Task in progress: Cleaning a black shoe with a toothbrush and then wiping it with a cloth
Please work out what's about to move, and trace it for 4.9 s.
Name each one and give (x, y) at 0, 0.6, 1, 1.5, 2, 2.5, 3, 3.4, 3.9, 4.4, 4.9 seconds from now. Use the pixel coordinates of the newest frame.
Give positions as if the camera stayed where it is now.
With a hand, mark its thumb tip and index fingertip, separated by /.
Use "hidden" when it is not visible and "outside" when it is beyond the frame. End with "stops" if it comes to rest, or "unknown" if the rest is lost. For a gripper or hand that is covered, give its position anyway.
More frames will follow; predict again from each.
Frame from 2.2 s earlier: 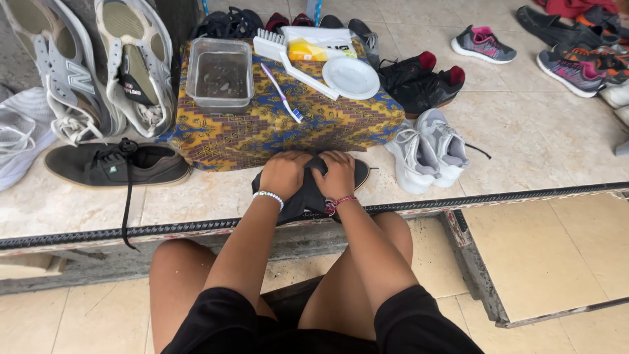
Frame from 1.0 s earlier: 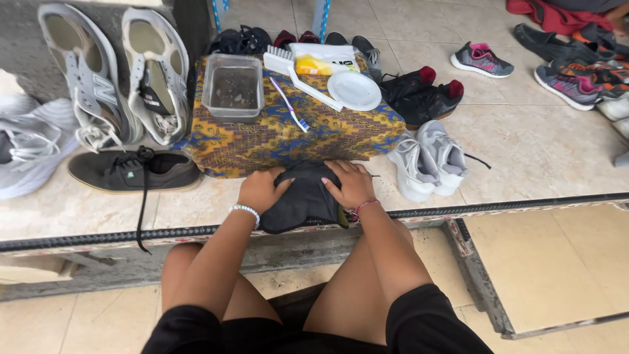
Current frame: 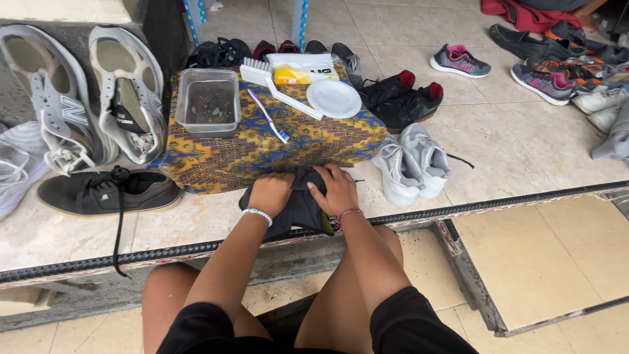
dark grey cloth: (300, 204) (284, 197) (270, 191) (285, 198) (290, 204) (287, 202) (286, 203) stops
left hand: (288, 190)/(290, 177) (261, 183)/(248, 172) (224, 171)/(222, 171) (264, 188)/(268, 181) (277, 194)/(274, 190) (271, 191)/(263, 185) (274, 188)/(266, 181) stops
right hand: (310, 187)/(316, 168) (311, 183)/(316, 168) (310, 185)/(313, 167) (307, 186)/(309, 163) (305, 195)/(306, 174) (306, 188)/(311, 175) (304, 185)/(301, 175) (295, 189)/(293, 177) (292, 184)/(291, 175) stops

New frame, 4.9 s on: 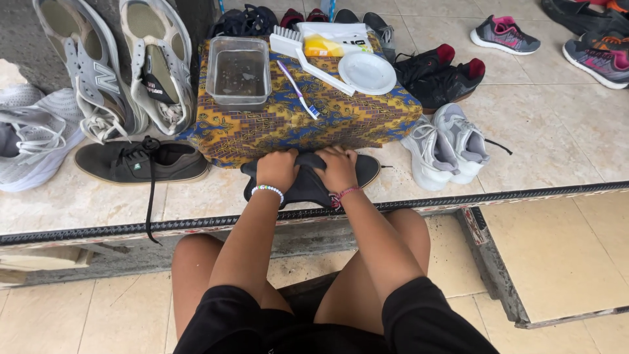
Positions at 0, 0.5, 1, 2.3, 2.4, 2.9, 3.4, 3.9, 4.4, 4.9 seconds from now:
dark grey cloth: (306, 181) (308, 179) (318, 170) (336, 170) (336, 177) (318, 185) (327, 184) (313, 181) (323, 177) (331, 175)
left hand: (297, 167)/(292, 156) (297, 167)/(293, 153) (310, 146)/(326, 131) (296, 141)/(287, 126) (290, 149)/(285, 131) (311, 160)/(302, 151) (311, 163)/(301, 152) (309, 158)/(300, 151) (309, 155)/(300, 150) (302, 189)/(290, 171)
right hand: (315, 165)/(316, 155) (323, 162)/(335, 138) (342, 142)/(337, 138) (392, 136)/(389, 121) (380, 136)/(381, 118) (332, 152)/(344, 148) (357, 161)/(366, 150) (329, 159)/(331, 152) (350, 160)/(357, 149) (377, 146)/(371, 139)

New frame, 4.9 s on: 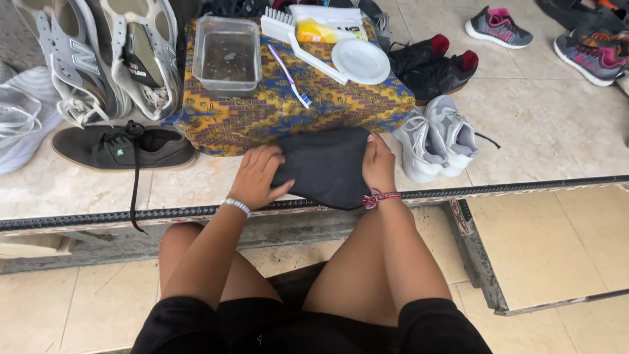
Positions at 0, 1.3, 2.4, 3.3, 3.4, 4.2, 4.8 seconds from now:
dark grey cloth: (323, 167) (311, 164) (308, 178) (298, 176) (298, 177) (297, 175) (291, 170)
left hand: (295, 180)/(282, 163) (294, 189)/(297, 149) (286, 195)/(294, 164) (292, 194)/(279, 149) (293, 196)/(278, 152) (284, 198)/(277, 153) (293, 186)/(277, 149)
right hand: (370, 138)/(364, 131) (320, 190)/(322, 146) (309, 199)/(315, 151) (309, 174)/(315, 152) (306, 177)/(313, 151) (304, 176)/(309, 150) (297, 157)/(300, 149)

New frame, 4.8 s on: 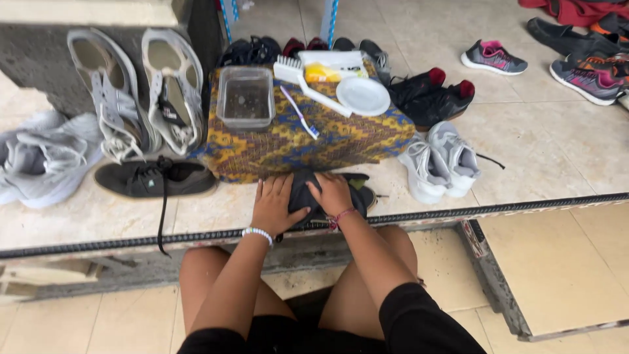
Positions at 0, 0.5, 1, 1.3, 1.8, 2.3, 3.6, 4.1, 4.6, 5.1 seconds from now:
dark grey cloth: (305, 196) (305, 203) (306, 200) (305, 200) (305, 202) (305, 200) (324, 209) (316, 208) (313, 179) (314, 207)
left hand: (307, 210)/(292, 176) (312, 222)/(293, 183) (310, 221)/(292, 185) (310, 221)/(293, 185) (310, 220)/(292, 185) (312, 220)/(293, 183) (311, 227)/(291, 191) (296, 230)/(267, 218) (259, 189)/(250, 165) (261, 227)/(231, 191)
right hand: (310, 184)/(313, 176) (314, 193)/(316, 185) (310, 199)/(314, 183) (308, 201)/(306, 181) (313, 196)/(314, 186) (313, 196)/(316, 183) (349, 208)/(353, 187) (351, 195)/(360, 181) (369, 157)/(367, 142) (371, 187)/(358, 174)

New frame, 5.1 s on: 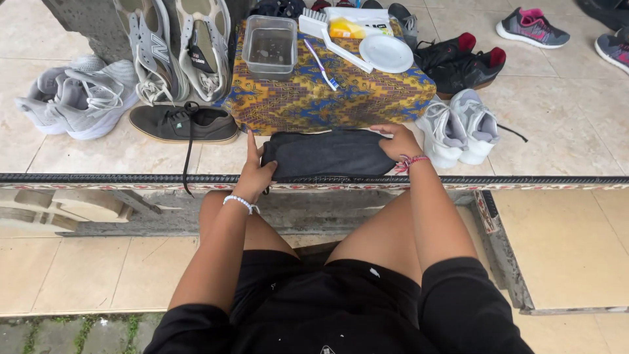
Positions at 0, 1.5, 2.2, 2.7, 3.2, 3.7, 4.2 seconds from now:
left hand: (276, 164)/(251, 130) (310, 153)/(305, 142) (307, 150)/(304, 140) (308, 145)/(310, 136) (305, 148)/(306, 146) (312, 144)/(310, 134) (314, 143)/(304, 140)
right hand: (383, 142)/(371, 129) (334, 153)/(336, 133) (331, 147)/(325, 137) (324, 144)/(325, 134) (329, 143)/(328, 137) (328, 146)/(333, 137) (327, 146)/(334, 134)

